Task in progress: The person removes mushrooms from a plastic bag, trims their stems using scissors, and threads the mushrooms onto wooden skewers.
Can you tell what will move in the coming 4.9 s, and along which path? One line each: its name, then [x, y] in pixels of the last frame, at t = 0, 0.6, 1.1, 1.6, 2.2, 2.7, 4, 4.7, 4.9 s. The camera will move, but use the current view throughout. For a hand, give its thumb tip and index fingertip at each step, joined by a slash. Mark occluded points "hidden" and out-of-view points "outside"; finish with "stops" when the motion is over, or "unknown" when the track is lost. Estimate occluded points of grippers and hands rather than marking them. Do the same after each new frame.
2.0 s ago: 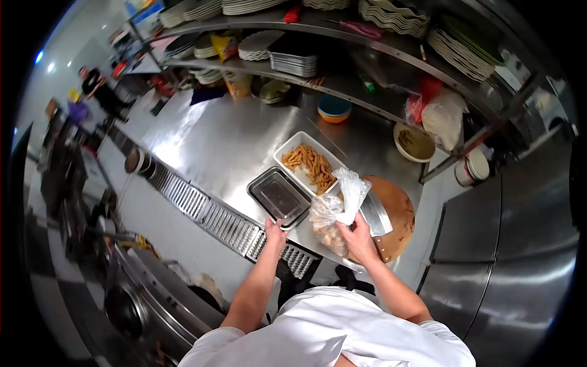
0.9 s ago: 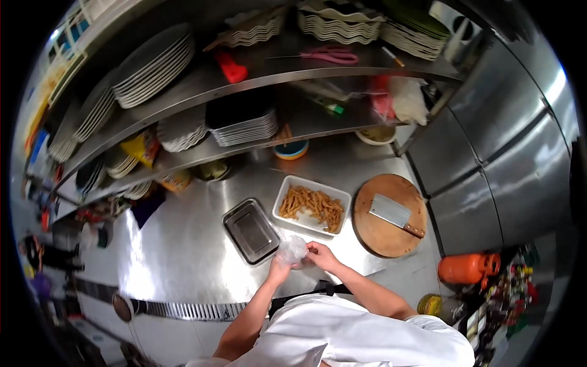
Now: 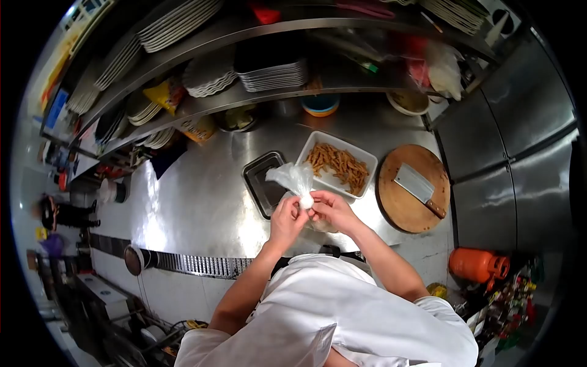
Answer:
clear plastic bag: [299, 191] [301, 214] [305, 223] [299, 220] [300, 222] [299, 228] [281, 207] [279, 231] [286, 210]
left hand: [304, 210]/[299, 201] [294, 203]/[293, 201] [304, 210]/[306, 215] [300, 207]/[299, 211] [299, 207]/[297, 209] [293, 207]/[293, 207] [275, 218]/[271, 209] [255, 225]/[251, 220] [203, 192]/[214, 181]
right hand: [313, 204]/[308, 198] [308, 212]/[302, 202] [313, 216]/[314, 209] [309, 213]/[308, 207] [312, 211]/[306, 206] [308, 213]/[304, 208] [283, 187]/[285, 196] [297, 218]/[296, 212] [296, 215]/[306, 214]

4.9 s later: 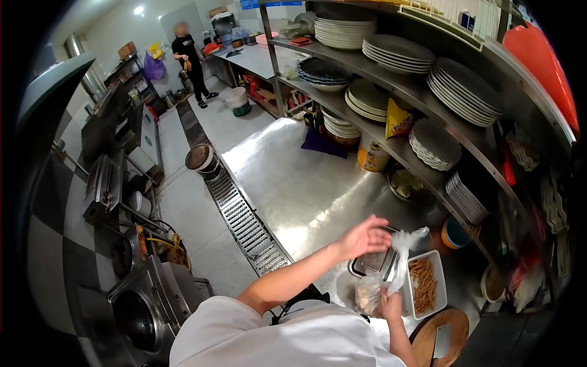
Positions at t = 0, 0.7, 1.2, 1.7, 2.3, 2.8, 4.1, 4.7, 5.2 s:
clear plastic bag: [378, 280] [359, 281] [364, 274] [375, 265] [385, 256] [389, 248] [392, 219] [378, 200] [378, 200]
shiitake mushroom: hidden hidden hidden hidden hidden hidden [363, 276] [388, 238] [402, 214]
left hand: [379, 224]/[388, 224] [373, 271]/[368, 271] [364, 272]/[364, 269] [378, 245]/[368, 245] [379, 229]/[370, 229] [388, 216]/[377, 215] [342, 218]/[339, 213] [346, 274]/[347, 271] [381, 222]/[383, 218]
right hand: [381, 290]/[384, 295] [386, 301]/[387, 295] [391, 300]/[390, 297] [422, 290]/[420, 293] [438, 278]/[437, 282] [446, 272]/[444, 276] [436, 246]/[435, 248] [366, 235]/[367, 228] [518, 255]/[520, 250]

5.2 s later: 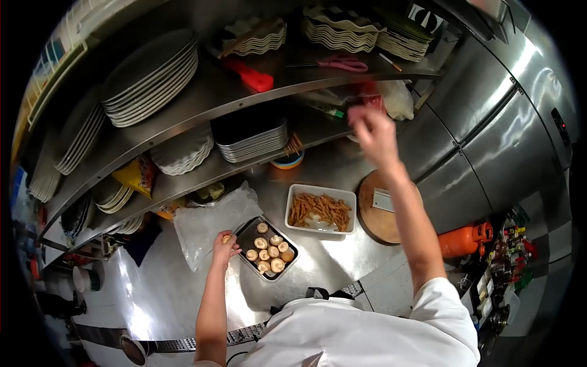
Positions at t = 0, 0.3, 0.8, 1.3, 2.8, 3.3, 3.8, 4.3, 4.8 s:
pink-handled scissors: [332, 64] [327, 65] [332, 199] [307, 268] [294, 286] [307, 284] [301, 285] [295, 282] [294, 282]
shiitake mushroom: [227, 239] [279, 245] [260, 259] [278, 263] [265, 280] [273, 290] [264, 292] stops
left hand: [233, 238]/[231, 233] [271, 244]/[277, 238] [257, 260]/[261, 248] [269, 270]/[268, 258] [262, 278]/[265, 275] [273, 291]/[270, 284] [264, 266]/[260, 259] [266, 266]/[263, 268] [265, 272]/[264, 266]
right hand: [358, 118]/[354, 112] [351, 61]/[345, 54] [340, 210]/[339, 208] [322, 274]/[326, 266] [301, 299]/[312, 296] [308, 295]/[321, 296] [310, 295]/[319, 289] [306, 293]/[313, 286] [305, 292]/[313, 287]

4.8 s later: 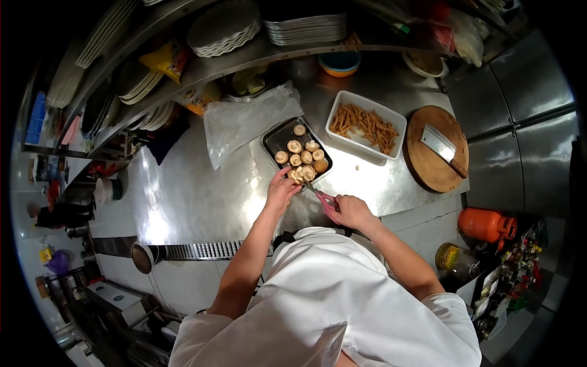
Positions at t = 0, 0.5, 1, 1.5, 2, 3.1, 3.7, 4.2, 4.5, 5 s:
pink-handled scissors: [321, 196] [315, 203] [326, 198] [337, 195] [321, 195] [311, 197] [320, 190] [310, 195] [313, 195] [308, 201]
shiitake mushroom: [295, 176] [295, 189] [273, 192] stops
shiitake mushroom: [308, 172] [308, 172] [308, 172] [311, 173] [299, 173] [296, 182] [264, 197] stops
shiitake mushroom: [282, 157] [282, 157] [282, 157] [282, 157] [282, 157] [282, 157] [282, 157] [282, 157] [281, 158] [281, 183]
left hand: [292, 177]/[292, 171] [290, 185]/[294, 184] [272, 192]/[273, 189] [309, 177]/[310, 164] [294, 169]/[295, 163] [290, 179]/[289, 178] [259, 193]/[261, 190] [269, 174]/[265, 162] [283, 168]/[281, 152] [285, 192]/[282, 174]
right hand: [330, 210]/[340, 207] [325, 214]/[333, 214] [323, 210]/[340, 220] [337, 208]/[349, 215] [329, 211]/[341, 207] [320, 210]/[331, 210] [319, 203]/[333, 204] [311, 211]/[324, 208] [314, 211]/[328, 211] [316, 216]/[327, 210]

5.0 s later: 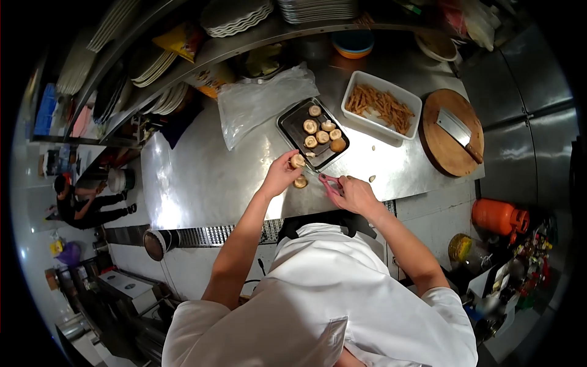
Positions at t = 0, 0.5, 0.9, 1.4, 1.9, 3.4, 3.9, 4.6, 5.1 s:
pink-handled scissors: [324, 179] [319, 189] [310, 186] [307, 191] [318, 182] [308, 181] [326, 183] [331, 180] [309, 175]
shiitake mushroom: [297, 161] [293, 171] [287, 172] [272, 164] [297, 157] [247, 166] stops
shiitake mushroom: [310, 141] [310, 141] [310, 141] [310, 141] [310, 141] [290, 164] [269, 161] hidden hidden
shiitake mushroom: [310, 127] [310, 127] [310, 127] [310, 127] [310, 127] [310, 127] [310, 127] [306, 131] [292, 155]
left hand: [301, 170]/[298, 152] [298, 179]/[295, 165] [296, 179]/[287, 168] [285, 176]/[277, 163] [303, 169]/[297, 156] [291, 173]/[290, 157] [273, 169]/[268, 156] [306, 140]/[305, 126] [290, 162]/[288, 148]
right hand: [333, 193]/[344, 188] [325, 203]/[339, 202] [315, 200]/[329, 198] [300, 197]/[316, 205] [311, 190]/[318, 205] [313, 196]/[328, 195] [321, 187]/[329, 203] [326, 194]/[338, 204] [310, 189]/[326, 186]

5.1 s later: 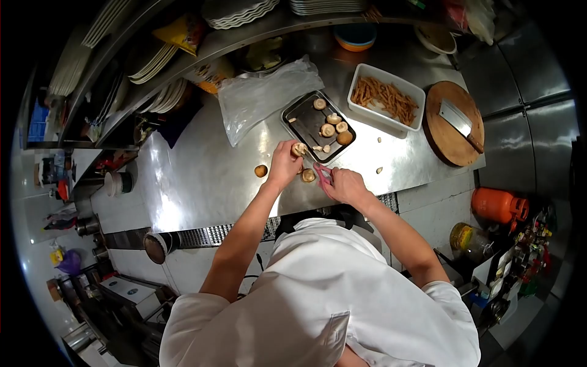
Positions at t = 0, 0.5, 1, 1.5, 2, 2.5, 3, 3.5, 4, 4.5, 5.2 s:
pink-handled scissors: [319, 169] [323, 171] [333, 169] [346, 166] [339, 165] [325, 167] [333, 171] [329, 170] [321, 176] [344, 178] [330, 162]
shiitake mushroom: [299, 149] [304, 151] [277, 147] [266, 157] stops
shiitake mushroom: [327, 130] [327, 130] [327, 130] [328, 130] [308, 143] [298, 153] [301, 155] [304, 156] [273, 163] [272, 162] hidden
shiitake mushroom: [334, 118] [334, 118] [334, 118] [334, 118] [334, 118] [334, 118] [334, 118] [334, 118] [334, 118] [334, 118] [297, 141]
left hand: [299, 156]/[296, 142] [307, 159]/[304, 145] [282, 155]/[276, 142] [326, 138]/[323, 120] [310, 155]/[312, 133] [301, 162]/[299, 148] [303, 163]/[301, 149] [307, 163]/[304, 150] [276, 168]/[275, 153] [335, 123]/[322, 112] [300, 150]/[294, 133]
right hand: [321, 183]/[337, 179] [322, 184]/[339, 189] [329, 182]/[343, 193] [342, 179]/[353, 191] [348, 178]/[358, 173] [336, 179]/[345, 173] [334, 189]/[350, 188] [327, 175]/[333, 194] [316, 186]/[333, 194] [338, 187]/[347, 199] [336, 174]/[349, 168]

